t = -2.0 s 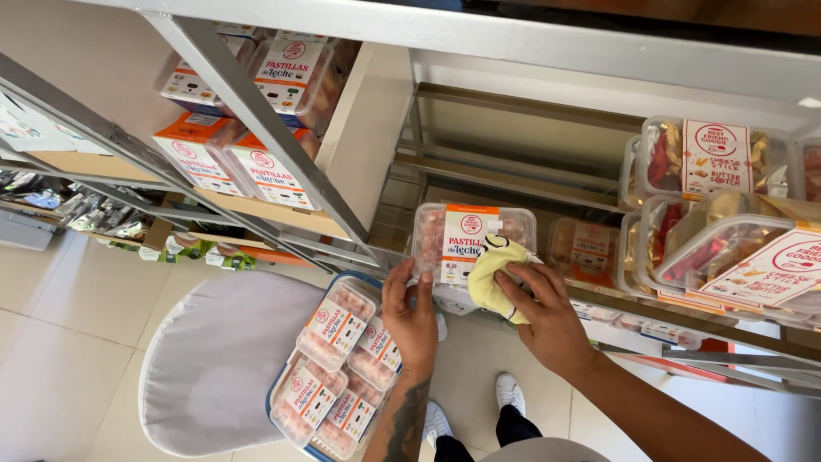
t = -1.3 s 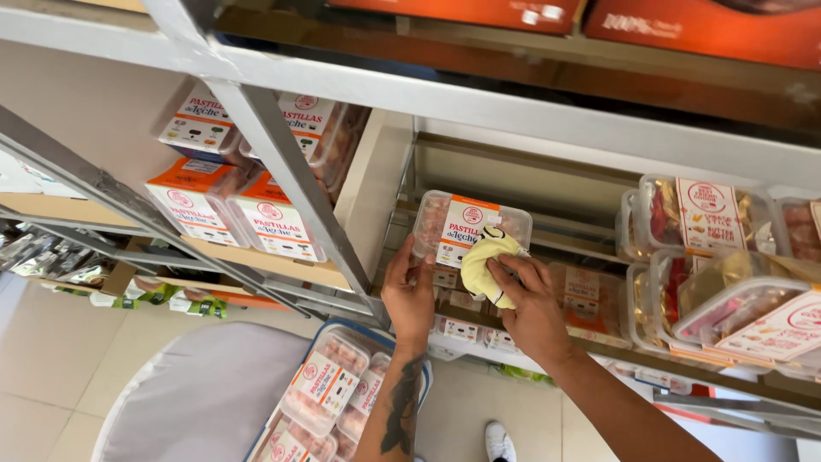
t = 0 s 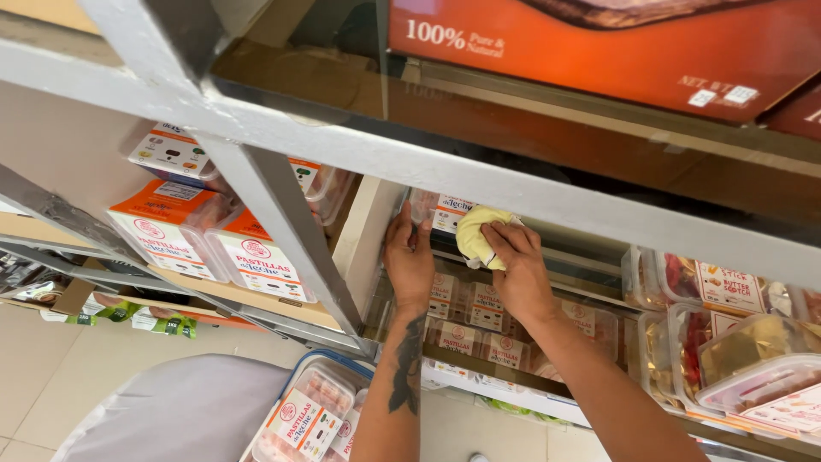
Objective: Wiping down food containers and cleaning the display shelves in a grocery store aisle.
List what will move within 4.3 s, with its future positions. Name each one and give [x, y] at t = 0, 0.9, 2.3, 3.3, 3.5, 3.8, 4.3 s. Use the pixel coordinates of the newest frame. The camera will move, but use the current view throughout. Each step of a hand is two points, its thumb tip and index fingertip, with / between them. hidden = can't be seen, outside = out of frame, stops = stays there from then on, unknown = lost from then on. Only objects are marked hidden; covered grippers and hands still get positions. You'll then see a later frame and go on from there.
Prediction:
yellow patterned cloth: [481, 235] [485, 240] [463, 344] [273, 407] [274, 405] [297, 380] [299, 428]
clear pastillas de leche container: [455, 212] [461, 195] [446, 187] stops
clear pastillas de leche container: [305, 417] [305, 417] [305, 417] [259, 419] [266, 406] [273, 402] [296, 453]
left hand: [427, 223]/[408, 203] [447, 258]/[413, 235] [438, 394]/[429, 344] outside [265, 458]/[245, 457] [260, 446]/[249, 455] outside
right hand: [492, 256]/[482, 226] [497, 271]/[481, 235] [477, 401]/[439, 352] [300, 424]/[279, 401] [303, 417]/[281, 398] [307, 384]/[303, 374] outside/[303, 446]

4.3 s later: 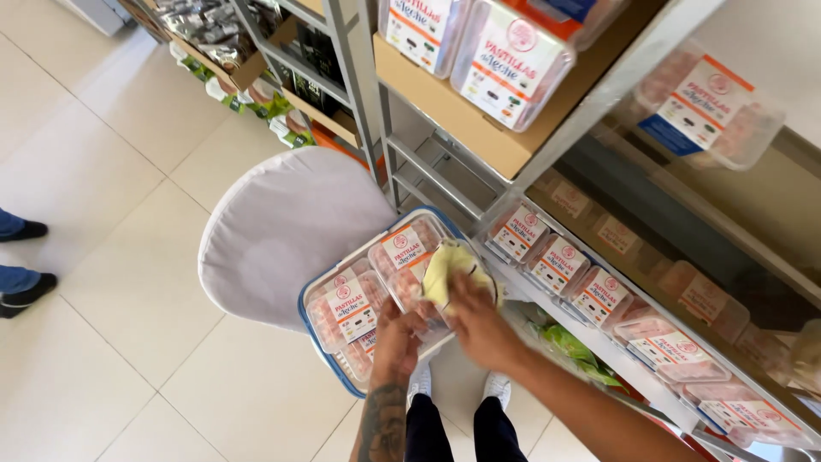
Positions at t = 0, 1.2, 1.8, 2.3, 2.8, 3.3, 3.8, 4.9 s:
yellow patterned cloth: [452, 275] [501, 423] [589, 363] [566, 412] [661, 398] [716, 377] [745, 305] [737, 225]
clear pastillas de leche container: [434, 293] [513, 425] [495, 352] [503, 342] [568, 345] [661, 287] [715, 209] [716, 153]
left hand: [423, 329]/[405, 291] [490, 445]/[478, 376] [468, 421]/[464, 373] [499, 436]/[458, 358] [543, 409]/[540, 346] [624, 316]/[631, 270] [674, 212]/[671, 182] [678, 144]/[664, 132]
right hand: [453, 318]/[449, 290] [518, 437]/[502, 399] [607, 356]/[582, 335] [596, 389]/[570, 380] [679, 392]/[667, 363] [744, 381]/[735, 354] [784, 304]/[785, 286] [773, 222]/[770, 214]

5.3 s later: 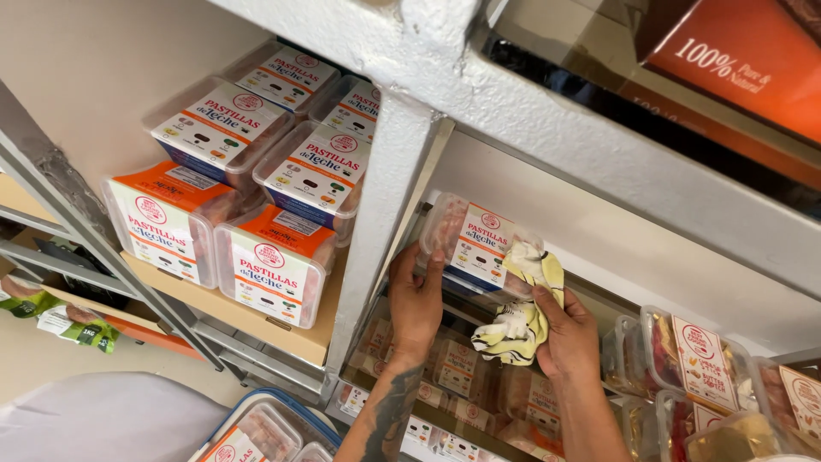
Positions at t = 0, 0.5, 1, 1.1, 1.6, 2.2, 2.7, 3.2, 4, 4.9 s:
yellow patterned cloth: [521, 304] [504, 351] [391, 323] [381, 334] [353, 416] [293, 455] [307, 403] [341, 440] outside outside
left hand: [439, 258]/[423, 246] [480, 360]/[462, 321] [400, 369]/[381, 345] [392, 384]/[372, 357] outside/[332, 424] outside outside outside outside outside
right hand: [545, 295]/[541, 287] [513, 381]/[516, 347] [395, 369]/[387, 336] [387, 384]/[378, 349] outside/[335, 431] outside/[289, 461] [316, 446]/[296, 421] [352, 439]/[348, 415] outside outside

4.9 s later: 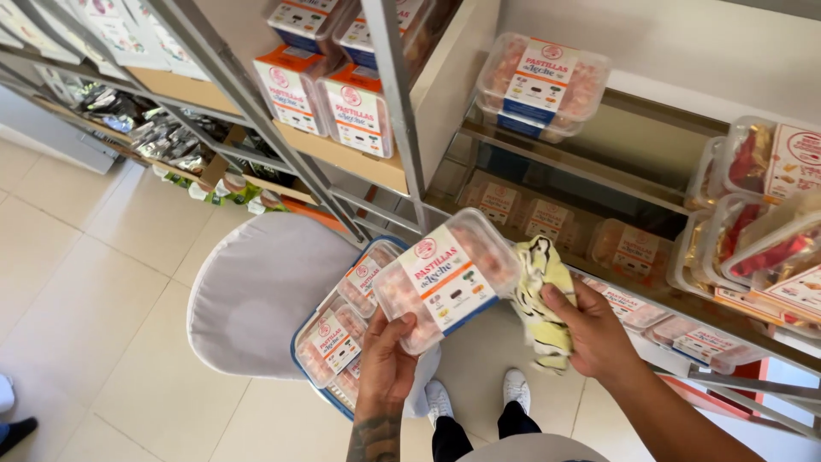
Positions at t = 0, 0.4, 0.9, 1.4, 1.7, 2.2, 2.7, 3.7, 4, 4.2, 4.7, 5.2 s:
yellow patterned cloth: [544, 302] [586, 296] [575, 279] [567, 250] [563, 235] [562, 230] [561, 229] [441, 300] [397, 258] [380, 248] [412, 271] [450, 281]
clear pastillas de leche container: [446, 280] [510, 232] [519, 202] [514, 181] [514, 168] [514, 164] [512, 164] [510, 153] stops
clear pastillas de leche container: [368, 276] [368, 276] [368, 276] [368, 276] [368, 276] [368, 276] [368, 276] [368, 276] [369, 272] [372, 275] [388, 280] [403, 315]
left hand: [407, 322]/[404, 294] [462, 250]/[457, 229] [480, 215]/[461, 196] [477, 196]/[460, 181] [476, 184]/[460, 171] [473, 178]/[458, 165] [473, 177]/[457, 164] [423, 309]/[415, 300] [359, 297]/[345, 293] [351, 290]/[336, 290] [353, 282]/[337, 283] [374, 344]/[369, 319]
right hand: [552, 295]/[538, 281] [587, 277]/[588, 278] [571, 256]/[571, 261] [561, 227]/[563, 235] [558, 212]/[559, 221] [556, 208]/[558, 218] [554, 207]/[556, 218] [445, 299]/[442, 293] [395, 268]/[398, 261] [379, 254]/[384, 244] [416, 268]/[417, 263] [455, 287]/[448, 287]

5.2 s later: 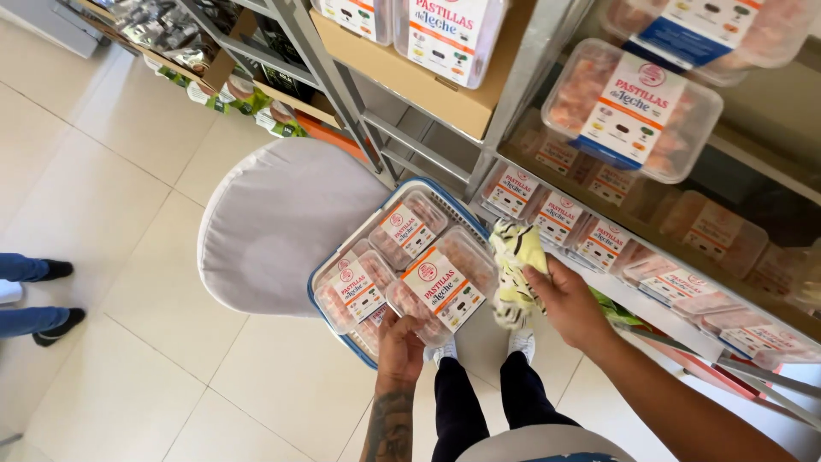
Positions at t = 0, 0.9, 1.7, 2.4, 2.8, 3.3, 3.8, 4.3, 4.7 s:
yellow patterned cloth: [516, 269] [465, 326] [519, 358] [562, 309] [673, 318] [750, 278] [743, 213] [736, 219] [716, 219]
clear pastillas de leche container: [441, 285] [491, 358] [476, 290] [471, 309] [547, 286] [638, 186] [637, 134] stops
left hand: [417, 328]/[411, 296] [450, 386]/[454, 330] [471, 369]/[449, 320] [446, 375]/[427, 318] [511, 344]/[497, 275] [601, 200]/[595, 174] [588, 134]/[576, 116] [595, 146]/[563, 118] [609, 143]/[570, 120]
right hand: [523, 279]/[512, 275] [494, 333]/[495, 329] [529, 325]/[502, 318] [574, 305]/[552, 289] [680, 310]/[662, 300] [774, 258]/[760, 253] [772, 201]/[754, 198] [750, 204]/[738, 204] [733, 199]/[720, 204]

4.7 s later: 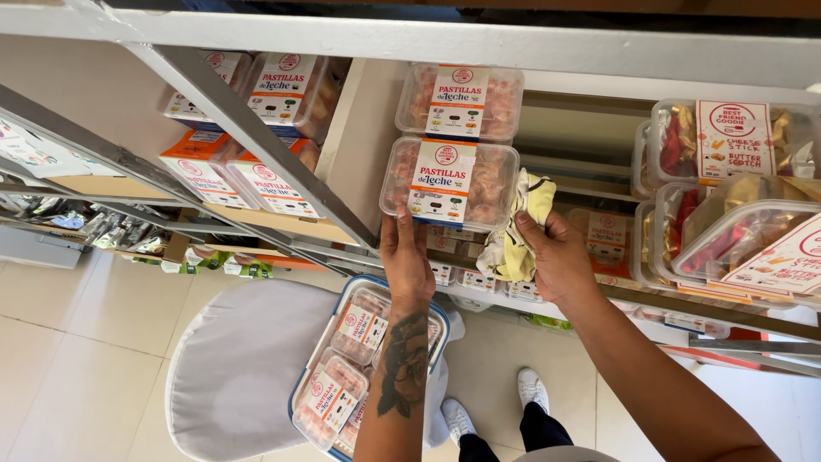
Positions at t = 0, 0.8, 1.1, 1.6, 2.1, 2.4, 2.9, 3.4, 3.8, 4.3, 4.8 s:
yellow patterned cloth: [518, 227] [521, 259] [511, 255] [447, 300] [407, 359] [408, 373] [426, 370] [381, 355] [359, 351] [393, 368] [390, 372]
clear pastillas de leche container: [328, 399] [328, 399] [328, 399] [328, 399] [328, 399] [328, 399] [328, 399] [328, 399] [321, 381] [362, 407] [408, 406]
left hand: [404, 205]/[386, 195] [440, 243]/[416, 238] [444, 253]/[424, 242] [436, 314]/[425, 295] [399, 363]/[395, 353] [392, 372]/[392, 364] [413, 377]/[414, 372] [348, 412]/[338, 432] [310, 413]/[303, 419] [339, 436]/[341, 418] [371, 420]/[378, 396]
right hand: [518, 211]/[519, 216] [534, 241]/[530, 251] [521, 244]/[516, 248] [445, 304]/[444, 310] [402, 358]/[405, 366] [401, 368]/[405, 373] [422, 363]/[427, 363] [377, 351]/[382, 348] [356, 349]/[360, 343] [396, 369]/[395, 355] [412, 408]/[386, 374]

